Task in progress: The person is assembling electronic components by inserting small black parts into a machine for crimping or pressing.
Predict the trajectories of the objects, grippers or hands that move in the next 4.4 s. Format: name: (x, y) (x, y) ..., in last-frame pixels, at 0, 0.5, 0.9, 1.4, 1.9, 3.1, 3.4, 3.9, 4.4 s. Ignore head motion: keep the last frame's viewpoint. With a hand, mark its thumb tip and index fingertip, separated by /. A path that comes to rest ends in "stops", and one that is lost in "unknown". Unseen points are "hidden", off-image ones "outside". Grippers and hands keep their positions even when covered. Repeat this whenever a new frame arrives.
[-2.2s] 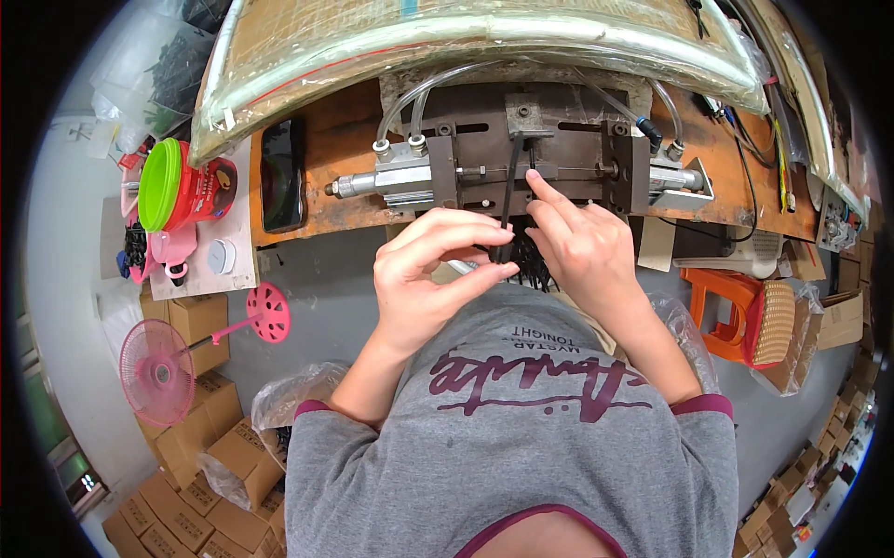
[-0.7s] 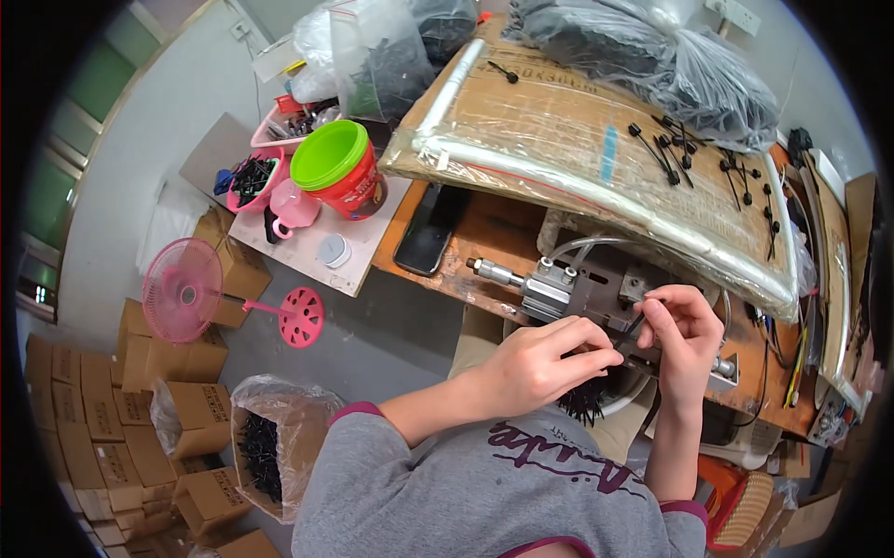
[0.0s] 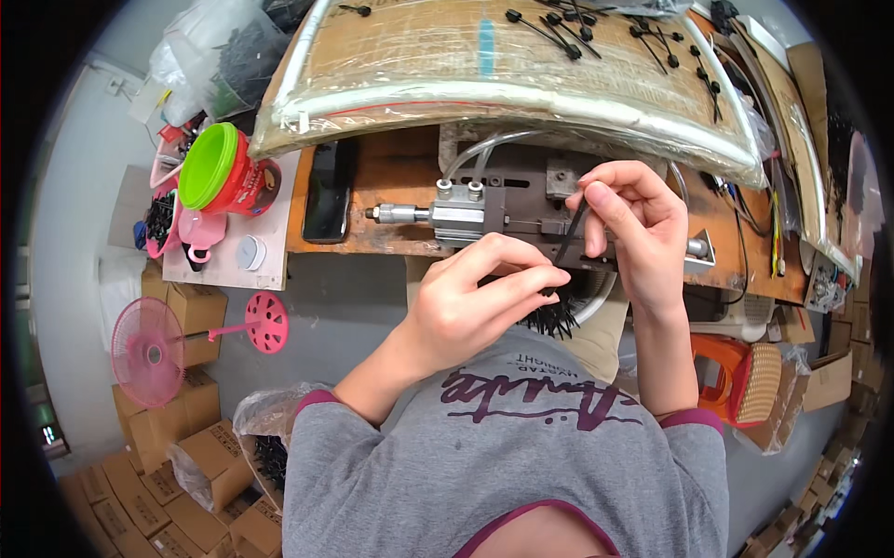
black plastic wand with cap: (548, 36) (548, 36) (563, 48) (543, 104) (563, 220) hidden hidden hidden hidden
bunch of black plastic wands: (570, 20) (570, 20) (570, 20) (568, 23) (593, 74) (621, 248) (651, 251) (653, 240) (678, 231)
black plastic wand with cap: hidden hidden hidden hidden hidden (597, 255) (560, 222) (562, 219) hidden
black plastic wand with cap: hidden hidden hidden hidden hidden hidden hidden (613, 277) (585, 282)
left hand: (546, 301)/(563, 275) (515, 104)/(533, 65) (523, 39)/(527, 29) (533, 147)/(522, 143) (554, 294)/(560, 274) (579, 302)/(588, 276) (555, 289)/(560, 267) (560, 288)/(566, 262) (565, 332)/(579, 307)
right hand: (594, 192)/(581, 176) (573, 288)/(573, 273) (609, 113)/(621, 96) (562, 37)/(581, 20) (618, 80)/(615, 64) (590, 254)/(588, 263) (614, 256)/(612, 245) (649, 238)/(631, 238) (671, 225)/(654, 212)

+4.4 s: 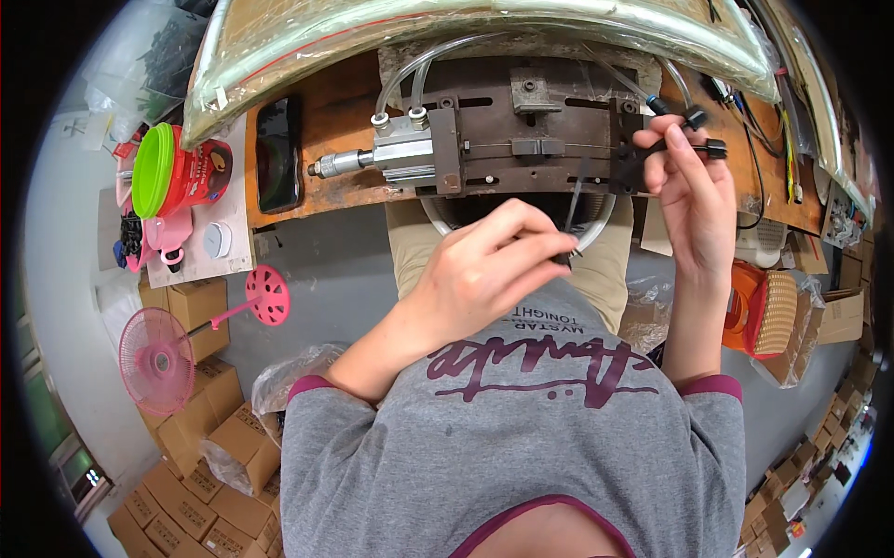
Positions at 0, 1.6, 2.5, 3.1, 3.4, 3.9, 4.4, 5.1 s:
black plastic wand with cap: hidden (608, 199) (536, 132) hidden hidden hidden hidden hidden
black plastic wand with cap: hidden hidden hidden (448, 38) (432, 151) (517, 195) (568, 143) (540, 135)
left hand: (555, 272)/(568, 241) (542, 212)/(541, 188) outside (429, 59)/(438, 21) (436, 167)/(448, 137) (507, 201)/(526, 178) (540, 215)/(548, 197) (533, 211)/(539, 188)
right hand: (674, 135)/(651, 119) (591, 213)/(610, 181) (548, 209)/(548, 195) outside outside outside outside (605, 146)/(619, 111)

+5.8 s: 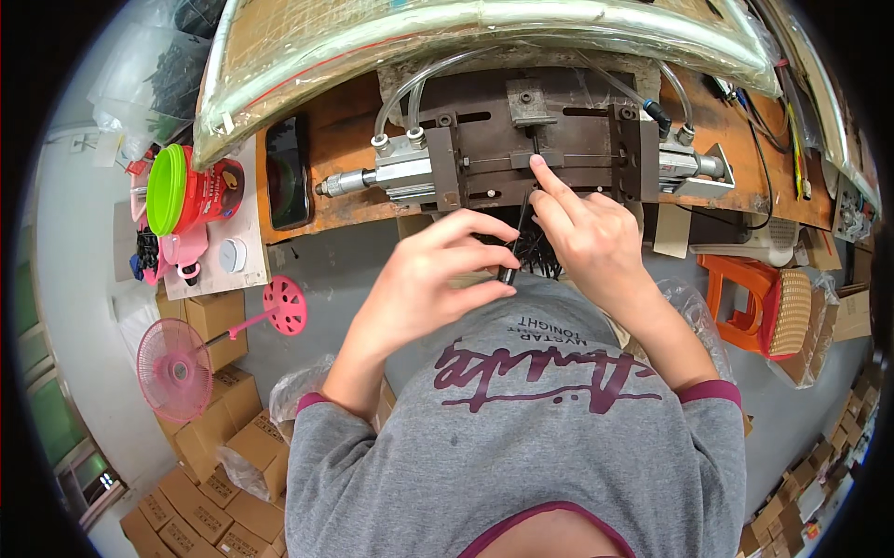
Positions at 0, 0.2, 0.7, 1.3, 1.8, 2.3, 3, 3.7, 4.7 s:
black plastic wand with cap: (518, 237) (515, 234) (536, 260) (563, 227) (668, 158) (729, 118) (626, 97) (616, 93) (520, 175)
small black plastic part: hidden hidden hidden hidden hidden hidden hidden (138, 248) (454, 203)
left hand: (504, 290)/(510, 262) (488, 300)/(495, 266) (497, 335)/(508, 287) (552, 289)/(555, 259) (215, 121)/(194, 100) (68, 181)/(70, 182) (154, 255)/(152, 250) (153, 246)/(152, 244) (448, 217)/(484, 223)
right hand: (550, 221)/(548, 206) (549, 220)/(548, 203) (572, 200)/(541, 196) (590, 148)/(576, 154) (816, 93)/(798, 72) (765, 149)/(750, 133) (662, 134)/(644, 117) (640, 127)/(623, 111) (539, 147)/(509, 159)

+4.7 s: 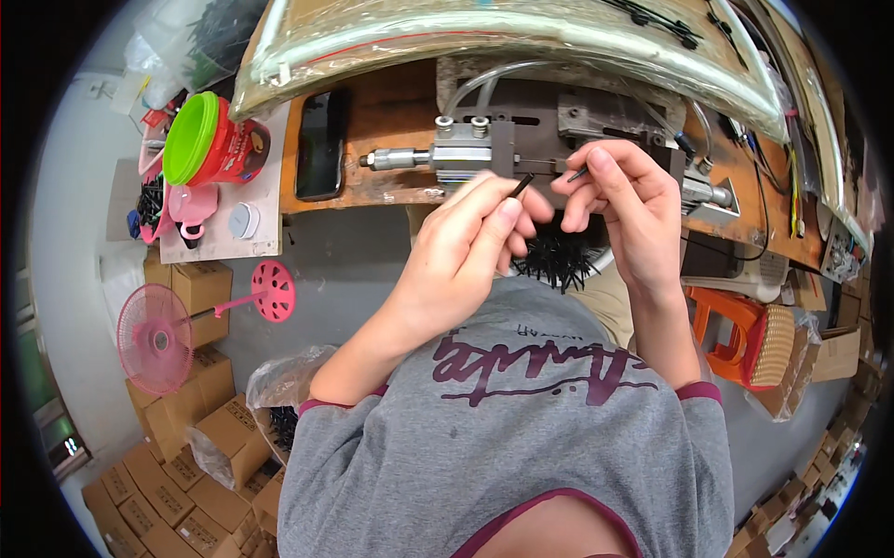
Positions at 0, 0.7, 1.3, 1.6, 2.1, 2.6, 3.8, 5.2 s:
black plastic wand with cap: (577, 174) (603, 207) (602, 213) (607, 226) (583, 151) (575, 159) hidden hidden
small black plastic part: (518, 188) (585, 226) hidden hidden hidden hidden hidden hidden
black plastic wand with cap: hidden hidden hidden hidden hidden hidden (663, 217) (655, 201)
left hand: (515, 198)/(539, 211) (583, 233)/(564, 281) (577, 266)/(598, 213) (578, 284)/(599, 252) (574, 229)/(580, 206) (569, 223)/(576, 205) (574, 226)/(575, 207) (577, 229)/(579, 209)
right hand: (598, 153)/(568, 160) (627, 175)/(599, 182) (644, 170)/(618, 168) (632, 184)/(614, 173) (679, 30)/(680, 4) (683, 14)/(690, 19) (656, 205)/(661, 190) (642, 200)/(640, 208)

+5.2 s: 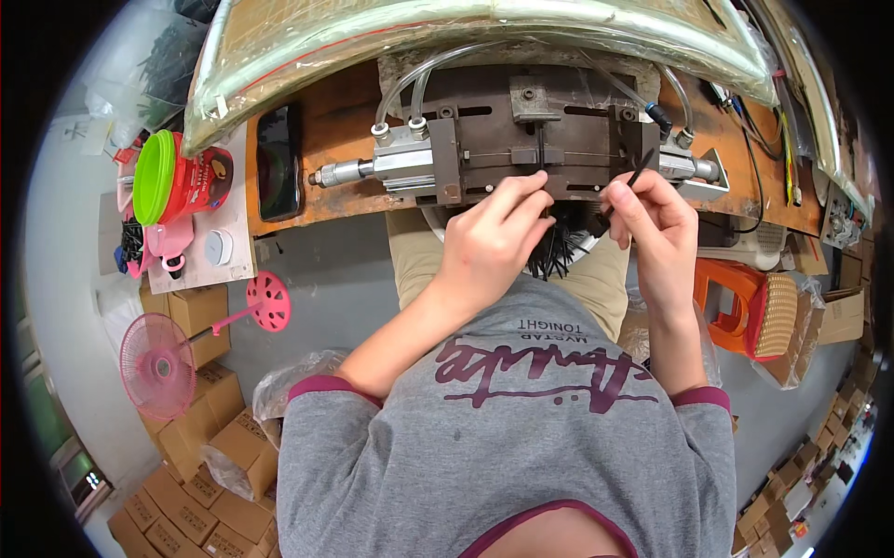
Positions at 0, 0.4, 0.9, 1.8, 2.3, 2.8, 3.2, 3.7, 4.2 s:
black plastic wand with cap: (542, 151) outside hidden hidden hidden hidden hidden hidden hidden
black plastic wand with cap: (626, 186) (599, 187) (618, 194) (540, 146) (537, 141) hidden hidden hidden hidden
bunch of black plastic wands: hidden outside outside outside outside (616, 123) (627, 161) (573, 158) (636, 177)
black plastic wand with cap: hidden hidden hidden hidden hidden (556, 163) (537, 145) (536, 160) hidden
black plastic wand with cap: hidden hidden hidden hidden hidden hidden hidden (562, 194) (535, 147)
left hand: (544, 222)/(542, 201) (229, 9)/(189, 0) outside (543, 221)/(546, 200) (540, 224)/(550, 187) (541, 227)/(551, 196) (535, 218)/(539, 198) (552, 239)/(555, 207) (540, 218)/(541, 196)
right hand: (610, 186)/(609, 194) (583, 196)/(594, 205) (619, 189)/(617, 198) outside outside (631, 129)/(616, 96) (642, 159)/(632, 131) (586, 200)/(585, 176) (620, 195)/(636, 150)

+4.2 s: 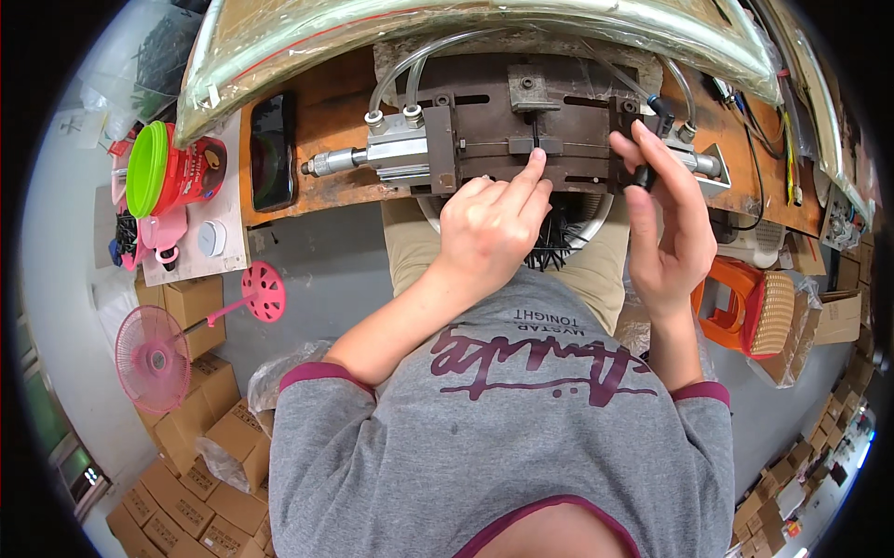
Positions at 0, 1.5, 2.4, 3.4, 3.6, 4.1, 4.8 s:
black plastic wand with cap: hidden hidden (557, 153) (537, 138) hidden hidden hidden
bunch of black plastic wands: hidden outside (612, 81) (569, 144) (599, 141) (655, 174) hidden
black plastic wand with cap: hidden hidden hidden (561, 196) (529, 144) (535, 136) (535, 195)
left hand: (539, 209)/(540, 186) (523, 291)/(515, 262) (548, 200)/(561, 148) (561, 222)/(557, 186) (538, 225)/(542, 199) (537, 209)/(538, 190) (523, 264)/(527, 243)
right hand: (621, 187)/(638, 142) outside (632, 101)/(616, 64) (585, 211)/(575, 166) (611, 173)/(605, 151) (629, 185)/(648, 132) (556, 223)/(556, 201)

